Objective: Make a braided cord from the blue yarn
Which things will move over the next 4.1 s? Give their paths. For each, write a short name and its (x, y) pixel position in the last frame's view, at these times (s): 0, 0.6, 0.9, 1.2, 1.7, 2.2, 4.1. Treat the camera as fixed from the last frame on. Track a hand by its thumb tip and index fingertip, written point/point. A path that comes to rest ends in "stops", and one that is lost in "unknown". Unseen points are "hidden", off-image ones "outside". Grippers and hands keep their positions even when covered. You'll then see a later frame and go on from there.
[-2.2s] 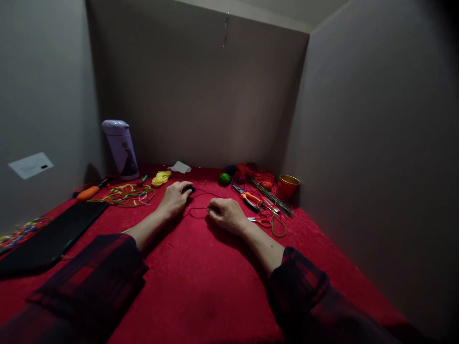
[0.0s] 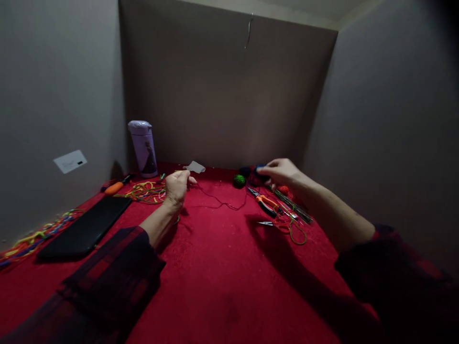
dark navy yarn ball: (262, 174) (253, 170) (251, 172) (251, 173) hidden hidden hidden
left hand: (190, 173)/(195, 180) (192, 176)/(195, 183) (195, 176)/(198, 186) (196, 177)/(198, 187) (198, 178)/(200, 189) (198, 178)/(201, 190) unknown
right hand: (254, 178)/(261, 179) (251, 172)/(254, 166) (252, 176)/(250, 169) (255, 175)/(251, 174) (247, 170)/(245, 170) (240, 175)/(241, 169) (246, 187)/(246, 183)

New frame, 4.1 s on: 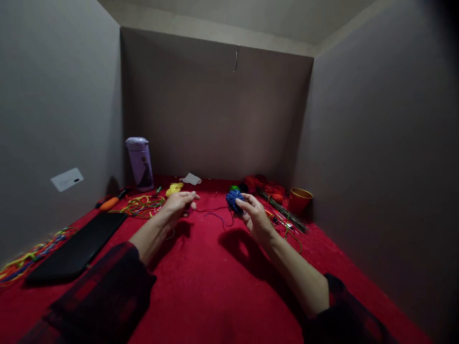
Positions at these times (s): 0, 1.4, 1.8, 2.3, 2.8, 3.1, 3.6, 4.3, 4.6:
bright blue yarn ball: (235, 201) (271, 195) (269, 197) (268, 200) (267, 204) stops
red yarn strand: hidden (222, 209) (222, 210) (224, 209) (220, 217) (219, 227) (217, 228) (219, 228) (223, 220)
right hand: (239, 200)/(240, 195) (266, 196)/(272, 192) (265, 199)/(271, 192) (269, 203)/(266, 194) (225, 215)/(226, 222) (220, 222)/(223, 226) (221, 232)/(225, 234) (220, 231)/(227, 236) (225, 213)/(222, 223)

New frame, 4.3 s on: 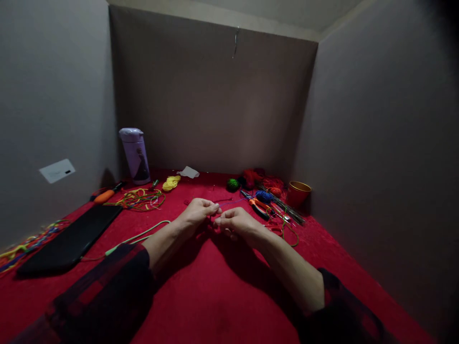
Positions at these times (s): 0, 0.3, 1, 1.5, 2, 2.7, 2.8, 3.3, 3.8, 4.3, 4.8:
red yarn strand: (214, 221) (219, 213) (223, 209) (223, 210) (214, 195) (198, 192) (198, 192) (203, 210) (231, 210) stops
left hand: (223, 205)/(221, 213) (224, 204)/(219, 217) (229, 214)/(218, 224) (216, 215)/(214, 222) (181, 193)/(180, 198) (149, 187)/(149, 190) (144, 189)/(142, 190) (172, 176)/(176, 167) (238, 199)/(240, 200) (236, 205)/(238, 207) (238, 207)/(234, 211)
right hand: (216, 223)/(223, 228) (220, 205)/(218, 215) (223, 203)/(222, 215) (230, 199)/(234, 202) (253, 193)/(256, 191) (254, 192)/(255, 193) (253, 192)/(254, 193) (240, 195)/(238, 198) (231, 198)/(230, 200) (236, 197)/(230, 195) (240, 196)/(234, 196)

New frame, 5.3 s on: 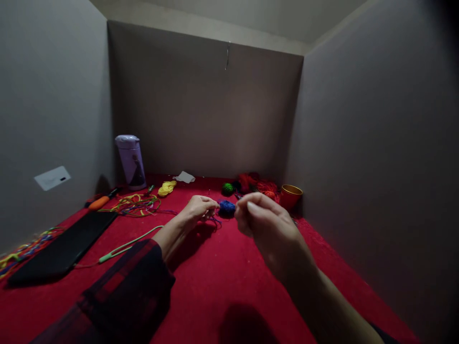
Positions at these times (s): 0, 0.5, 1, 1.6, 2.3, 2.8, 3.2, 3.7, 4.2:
red-handled scissors: hidden (258, 230) (258, 230) (257, 230) (229, 226) (222, 220) (224, 221) (274, 204) (244, 220)
red yarn strand: (213, 219) (213, 222) (213, 221) (211, 222) (201, 220) stops
left hand: (219, 206)/(218, 209) (218, 208)/(220, 209) (219, 208)/(219, 211) (218, 206)/(217, 210) (208, 200)/(205, 202) stops

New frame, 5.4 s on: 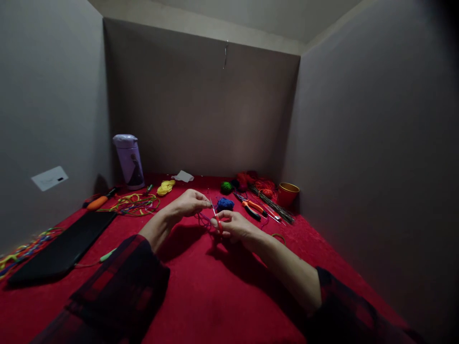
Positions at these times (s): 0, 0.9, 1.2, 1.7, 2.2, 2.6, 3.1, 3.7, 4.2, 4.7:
red-handled scissors: (217, 220) (219, 219) (220, 220) (219, 220) (219, 220) (219, 220) (219, 219) (218, 220) (243, 199) (278, 217)
left hand: (213, 205)/(210, 208) (215, 196)/(213, 207) (216, 204)/(212, 210) (214, 205)/(213, 209) (216, 205)/(212, 210) (215, 205)/(212, 210) (216, 205)/(212, 211) (214, 207)/(212, 211) (212, 199)/(210, 203) (208, 193)/(209, 193)
right hand: (210, 220)/(215, 222) (214, 219)/(216, 221) (214, 218)/(216, 221) (215, 218)/(215, 221) (214, 220)/(215, 222) (214, 220)/(216, 222) (214, 221)/(216, 224) (215, 221)/(217, 224) (237, 208)/(236, 206) (280, 218)/(279, 216)

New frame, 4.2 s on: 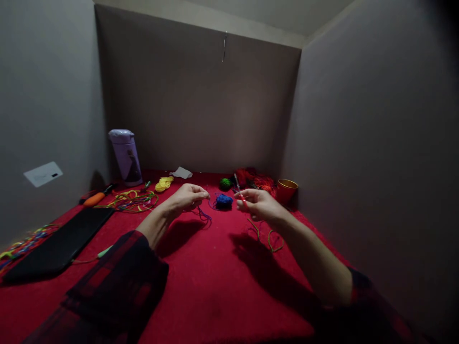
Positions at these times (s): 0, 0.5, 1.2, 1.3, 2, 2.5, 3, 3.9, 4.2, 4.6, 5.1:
red-handled scissors: (241, 195) (276, 213) (273, 219) stops
red yarn strand: (204, 214) (200, 211) (204, 205) (204, 205) (123, 166) (145, 199) (59, 211) stops
cut length of blue yarn: (206, 215) (204, 211) (211, 201) (210, 202) (273, 183) (291, 175) (279, 184) (228, 197) (227, 202) stops
left hand: (210, 195)/(208, 200) (206, 189)/(207, 189) (214, 195)/(214, 202) (214, 196)/(215, 207) (119, 133)/(126, 135) (143, 180)/(147, 170) (215, 203)/(209, 199) (230, 192)/(225, 194) (228, 197)/(226, 198) stops
right hand: (235, 204)/(234, 202) (278, 214)/(277, 212) (212, 194)/(213, 192) (208, 192)/(209, 193) (286, 168)/(285, 173) (321, 168)/(315, 166) (295, 171)/(290, 169) (230, 196)/(230, 198) (228, 197)/(229, 200) (226, 201)/(226, 206) (224, 201)/(224, 208)

